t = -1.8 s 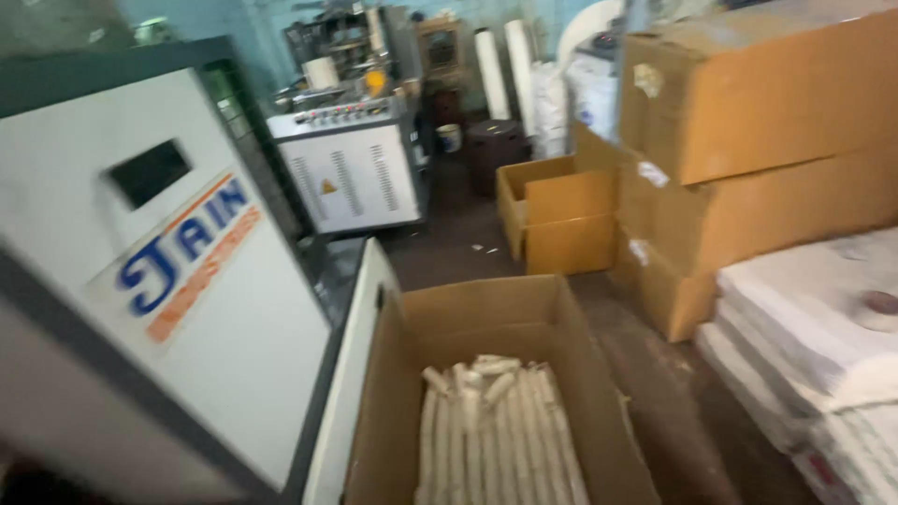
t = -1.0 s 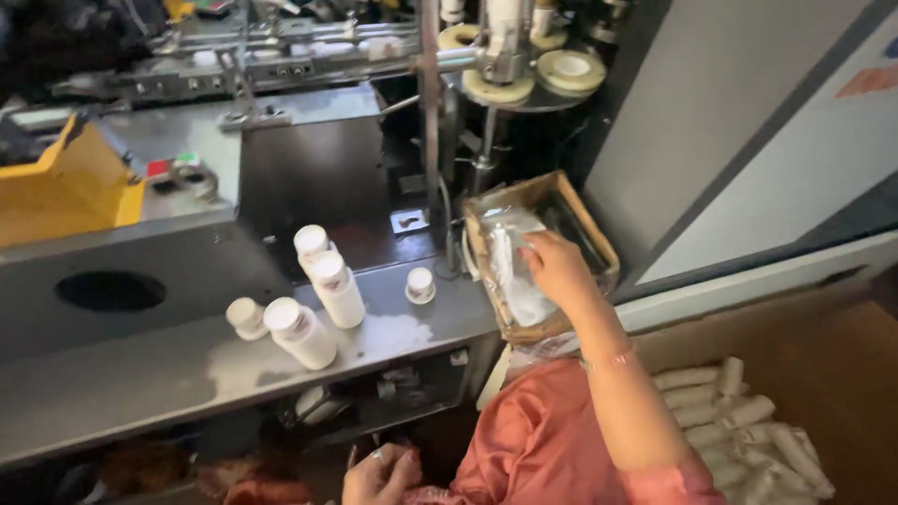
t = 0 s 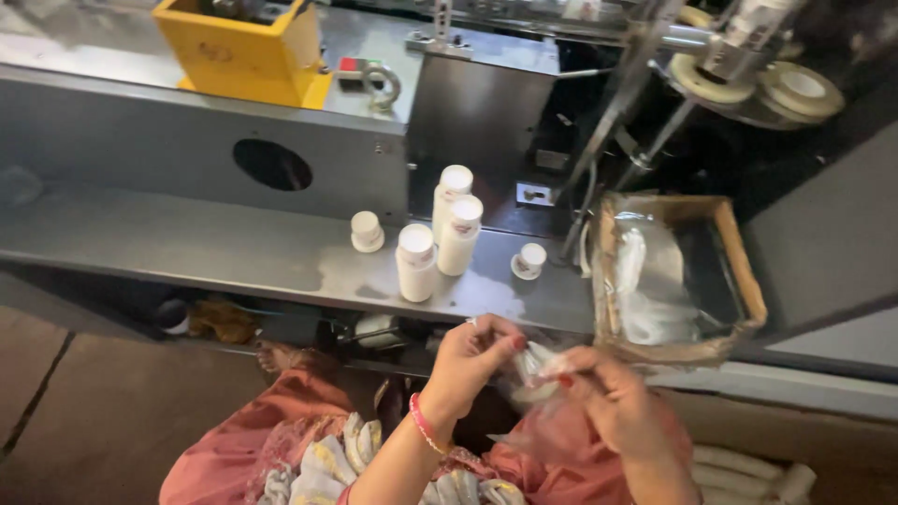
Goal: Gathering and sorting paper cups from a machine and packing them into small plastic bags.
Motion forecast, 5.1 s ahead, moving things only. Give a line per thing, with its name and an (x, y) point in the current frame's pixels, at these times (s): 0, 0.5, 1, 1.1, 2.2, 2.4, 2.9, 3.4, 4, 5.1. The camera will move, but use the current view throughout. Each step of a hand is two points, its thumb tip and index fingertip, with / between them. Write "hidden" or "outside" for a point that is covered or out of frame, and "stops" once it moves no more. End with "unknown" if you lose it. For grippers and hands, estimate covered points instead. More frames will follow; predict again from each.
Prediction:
stack of white paper cups: (459, 236) (449, 237) (429, 268) (429, 268) (429, 268) (462, 289) (474, 413) (500, 446) hidden hidden
clear plastic bag: (544, 393) (481, 412) (490, 383) (486, 392) (498, 305) (488, 280) (481, 395) (506, 426) hidden hidden
left hand: (521, 346)/(524, 345) (478, 373)/(471, 379) (464, 385)/(485, 355) (478, 365)/(484, 335) (435, 271)/(438, 267) (436, 298)/(439, 300) (468, 324)/(470, 318) (537, 410)/(532, 386) (507, 374)/(509, 381) (509, 349)/(519, 340)
right hand: (575, 372)/(570, 362) (460, 227)/(475, 210) (489, 351)/(482, 302) (483, 375)/(475, 359) (487, 224)/(484, 222) (481, 289)/(484, 259) (483, 345)/(482, 341) (529, 416)/(542, 402) (718, 361)/(721, 354) (569, 369)/(564, 367)

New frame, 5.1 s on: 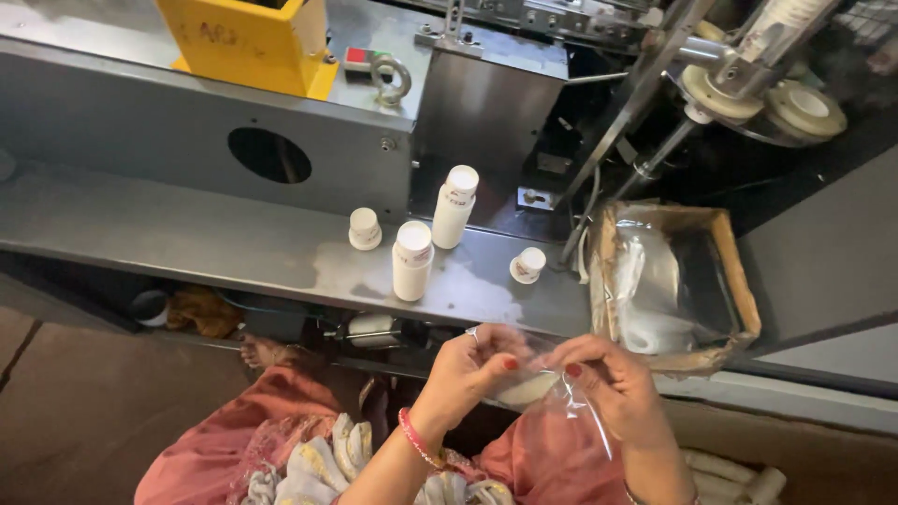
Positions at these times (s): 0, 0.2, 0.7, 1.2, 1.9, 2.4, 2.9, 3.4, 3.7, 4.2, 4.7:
stack of white paper cups: (455, 206) (455, 206) (450, 203) (454, 266) (454, 266) (454, 266) (454, 266) (454, 266) (454, 266) (476, 276) (482, 275)
clear plastic bag: (561, 414) (514, 415) (481, 402) (495, 391) (537, 406) (533, 426) (534, 353) (576, 337) (579, 283) (583, 308) (579, 316)
left hand: (511, 351)/(520, 342) (498, 345)/(497, 354) (486, 372)/(473, 382) (486, 380)/(494, 370) (489, 357)/(499, 360) (505, 411)/(490, 413) (538, 426)/(534, 422) (474, 316)/(478, 312) (447, 274)/(451, 283) (449, 289)/(456, 297) (469, 257)/(471, 256)
right hand: (571, 372)/(566, 371) (544, 389)/(536, 388) (451, 199)/(460, 175) (479, 273)/(483, 246) (531, 349)/(529, 370) (507, 397)/(515, 389) (517, 298)/(518, 302) (507, 283)/(508, 279) (476, 227)/(477, 231) (493, 254)/(487, 259) (496, 260)/(496, 255)

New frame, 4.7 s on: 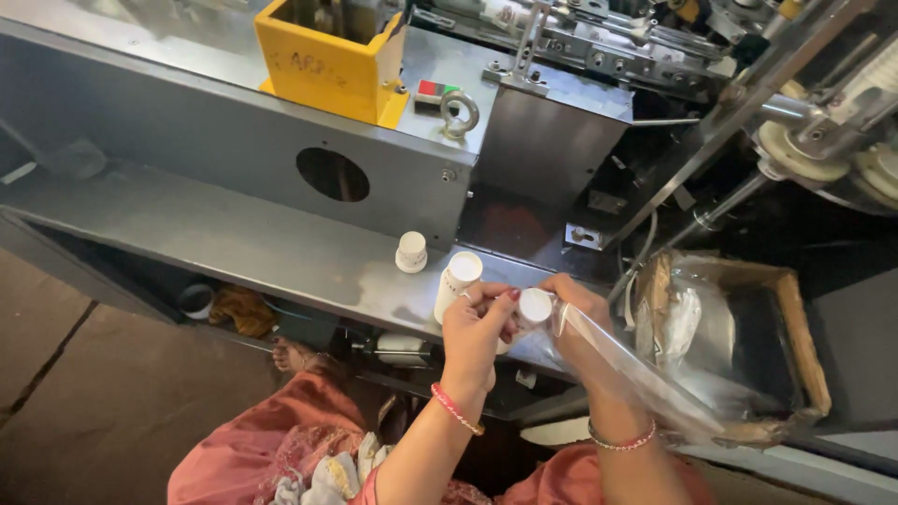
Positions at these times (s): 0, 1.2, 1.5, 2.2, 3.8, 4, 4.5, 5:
stack of white paper cups: (528, 314) (558, 482) (599, 482) hidden hidden hidden hidden hidden
clear plastic bag: (624, 368) (553, 466) (591, 459) hidden hidden hidden hidden hidden
long stack of white paper cups: hidden outside outside outside hidden (790, 256) (563, 332) (519, 303)
left hand: (514, 293)/(515, 292) (547, 412)/(552, 393) (593, 478)/(583, 429) (569, 328)/(566, 331) (554, 317)/(546, 321) (549, 308)/(555, 327) (499, 332)/(486, 319) (503, 349)/(481, 324)
right hand: (541, 299)/(542, 294) (559, 420)/(561, 418) (629, 396)/(641, 396) outside unknown

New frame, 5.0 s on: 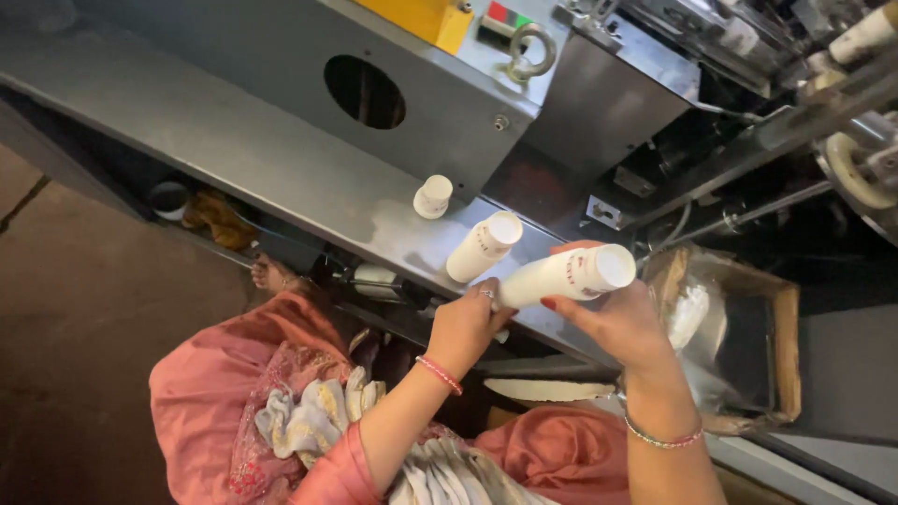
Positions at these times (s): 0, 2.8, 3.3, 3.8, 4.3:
long stack of white paper cups: (561, 276) (539, 223) (539, 223) (530, 219) (505, 367)
right hand: (549, 307)/(556, 260) (559, 339)/(574, 325) (576, 312)/(575, 304) (493, 243)/(535, 213) (470, 387)/(500, 351)

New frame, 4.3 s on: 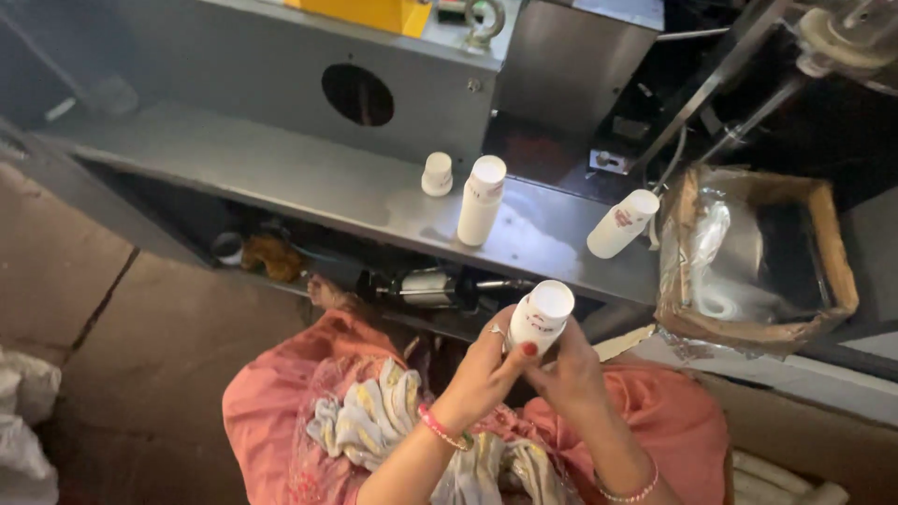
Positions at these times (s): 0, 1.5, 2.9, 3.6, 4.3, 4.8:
long stack of white paper cups: (537, 320) (571, 354) (592, 356) (581, 358) (602, 359) (607, 362)
left hand: (524, 334)/(521, 311) (539, 390)/(519, 341) (541, 396)/(526, 342) (549, 403)/(525, 344) (543, 402)/(532, 351) (552, 405)/(539, 355)
right hand: (514, 353)/(536, 317) (605, 367)/(596, 328) (608, 384)/(617, 364) (597, 383)/(603, 350) (606, 384)/(616, 354) (603, 385)/(606, 352)

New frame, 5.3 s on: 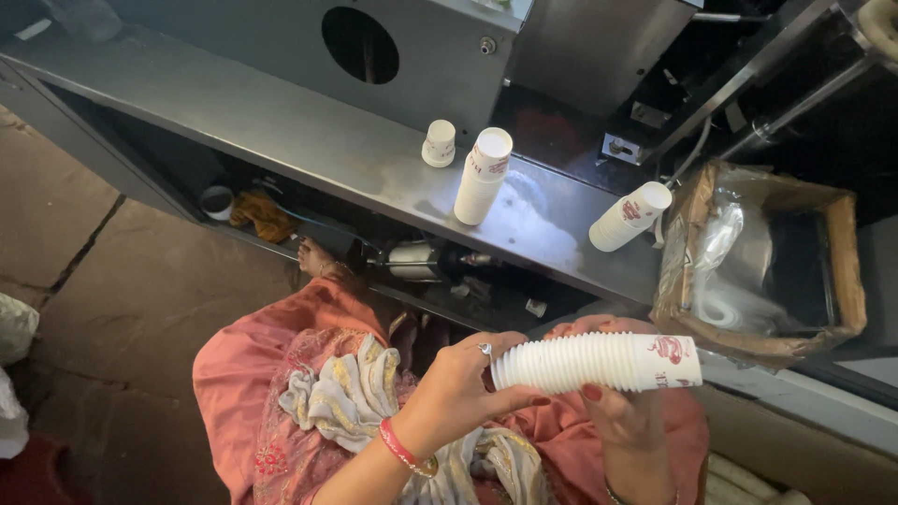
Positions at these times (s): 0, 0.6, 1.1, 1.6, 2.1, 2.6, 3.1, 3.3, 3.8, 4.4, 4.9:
long stack of white paper cups: (596, 362) (620, 356) (617, 356) (625, 349) (551, 359) (465, 408) (464, 400) (467, 386) (469, 375) stops
left hand: (538, 396)/(526, 340) (529, 389)/(527, 334) (540, 397)/(528, 332) (541, 401)/(526, 333) (508, 361)/(520, 358) (450, 347)/(477, 368) (453, 345)/(472, 365) (459, 347)/(479, 367) (458, 347)/(479, 365) stops
right hand: (586, 382)/(589, 360) (606, 385)/(619, 366) (619, 388)/(614, 333) (617, 373)/(627, 316) (525, 381)/(537, 337) (460, 416)/(460, 377) (458, 408)/(452, 378) (454, 409)/(457, 367) (456, 406)/(464, 365) (457, 402)/(467, 358) (456, 403)/(464, 355)

